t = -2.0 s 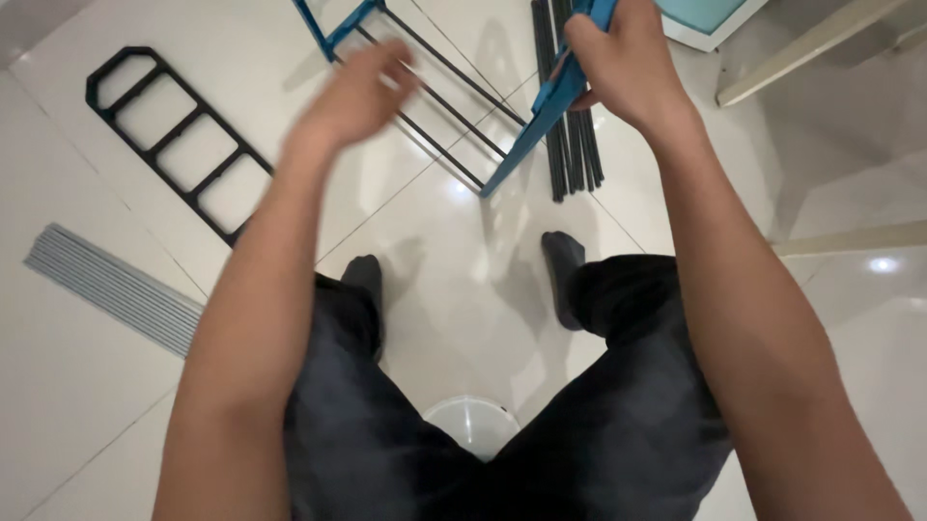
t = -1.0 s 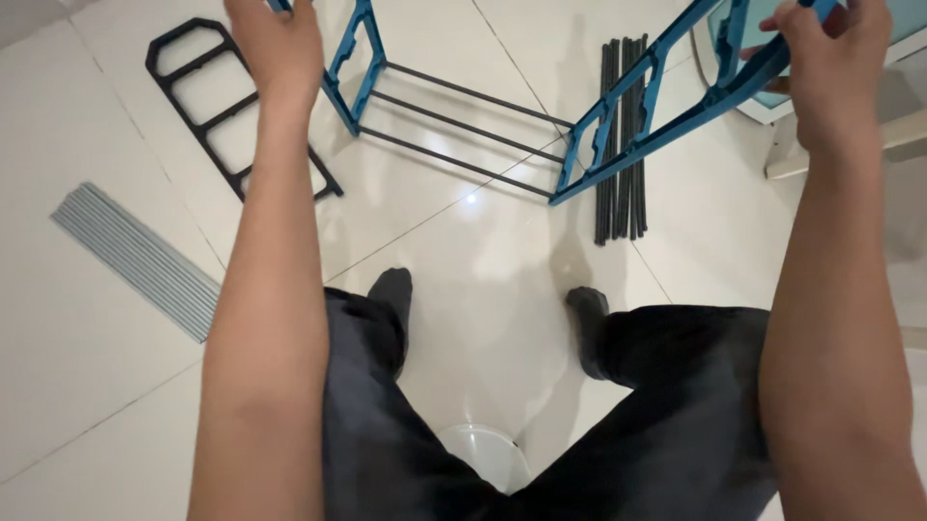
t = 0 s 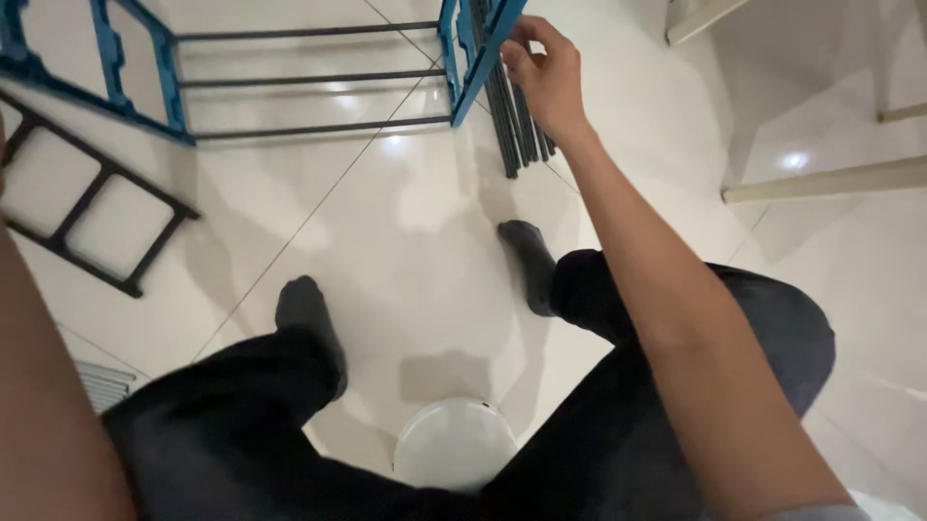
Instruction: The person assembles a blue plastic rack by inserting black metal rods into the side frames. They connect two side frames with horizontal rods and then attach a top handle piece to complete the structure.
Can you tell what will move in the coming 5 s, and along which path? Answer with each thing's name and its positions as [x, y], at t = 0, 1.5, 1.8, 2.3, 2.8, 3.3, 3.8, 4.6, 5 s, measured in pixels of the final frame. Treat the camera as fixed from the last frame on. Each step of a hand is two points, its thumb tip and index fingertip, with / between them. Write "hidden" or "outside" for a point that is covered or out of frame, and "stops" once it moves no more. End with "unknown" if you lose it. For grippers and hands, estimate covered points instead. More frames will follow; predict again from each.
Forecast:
black metal rod: hidden [598, 93] [448, 107] [342, 64] [251, 116] [390, 113] [349, 109] [342, 108] [344, 96]
left hand: [5, 43]/[8, 39] [225, 116]/[174, 86] [267, 132]/[221, 84] [76, 46]/[87, 47] [112, 60]/[114, 50] [187, 180]/[165, 158] [172, 144]/[144, 123] stops
right hand: [509, 43]/[510, 27] [718, 73]/[728, 87] [647, 72]/[655, 77] [574, 42]/[582, 62] [279, 150]/[272, 118] [268, 133]/[268, 127] [259, 125]/[260, 119] [252, 126]/[249, 122] [244, 125]/[247, 118]

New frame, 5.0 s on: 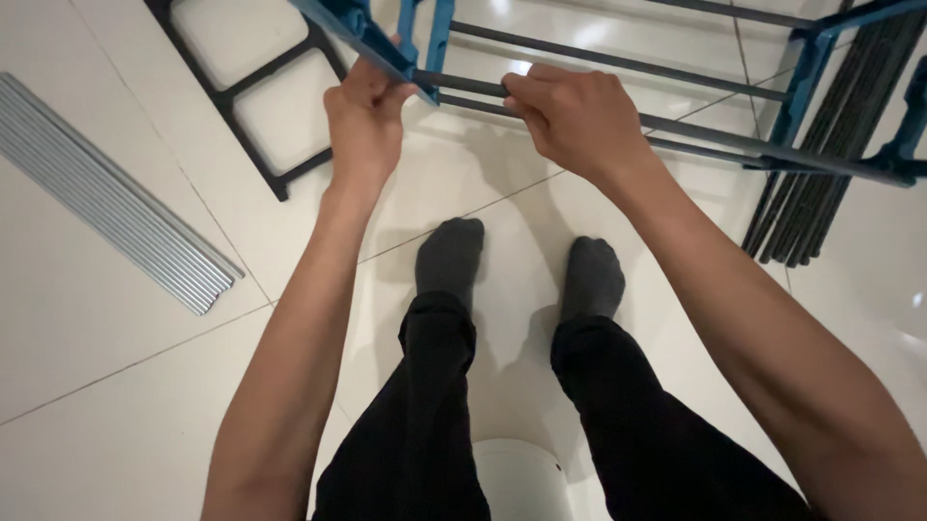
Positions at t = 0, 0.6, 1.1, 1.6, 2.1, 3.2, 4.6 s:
blue plastic rack with black crossbars: [620, 62] [603, 43] [572, 42] [572, 42] [568, 43] [551, 48] [536, 36]
black metal rod: [655, 124] [612, 113] [536, 109] [545, 109] [540, 112] [532, 108] [525, 101]
left hand: [406, 87]/[392, 43] [387, 60]/[376, 48] [356, 106]/[322, 109] [619, 132]/[612, 112] [597, 122]/[591, 118] [599, 117]/[594, 116] [597, 108]/[589, 103]
right hand: [511, 104]/[515, 95] [549, 104]/[571, 104] [666, 111]/[676, 141] [710, 158]/[715, 164] [815, 146]/[819, 128] [809, 145]/[818, 124] [808, 122]/[817, 106]

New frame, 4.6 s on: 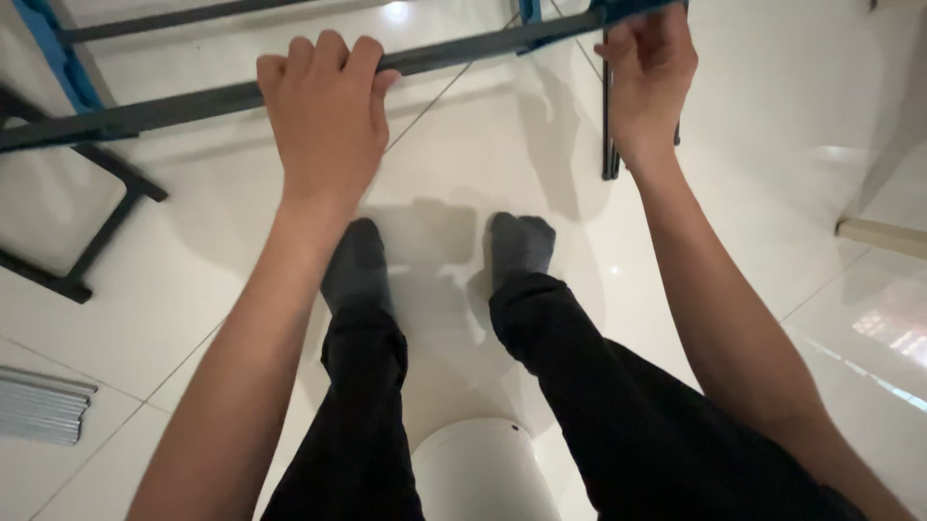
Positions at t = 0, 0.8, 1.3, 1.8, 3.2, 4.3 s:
blue plastic rack with black crossbars: [275, 6] outside outside outside outside outside
black metal rod: [297, 87] [282, 68] [288, 75] [298, 83] [233, 71] [233, 71]
black metal rod: hidden hidden hidden hidden [624, 79] [409, 59]
left hand: [384, 71]/[371, 69] [383, 67]/[356, 68] [384, 66]/[356, 78] [388, 64]/[363, 75] [242, 84]/[264, 112] [219, 91]/[252, 124]
right hand: [618, 23]/[622, 2] [623, 31]/[619, 3] [615, 44]/[614, 4] [603, 51]/outside [610, 242]/[614, 234] [568, 173]/[569, 150]

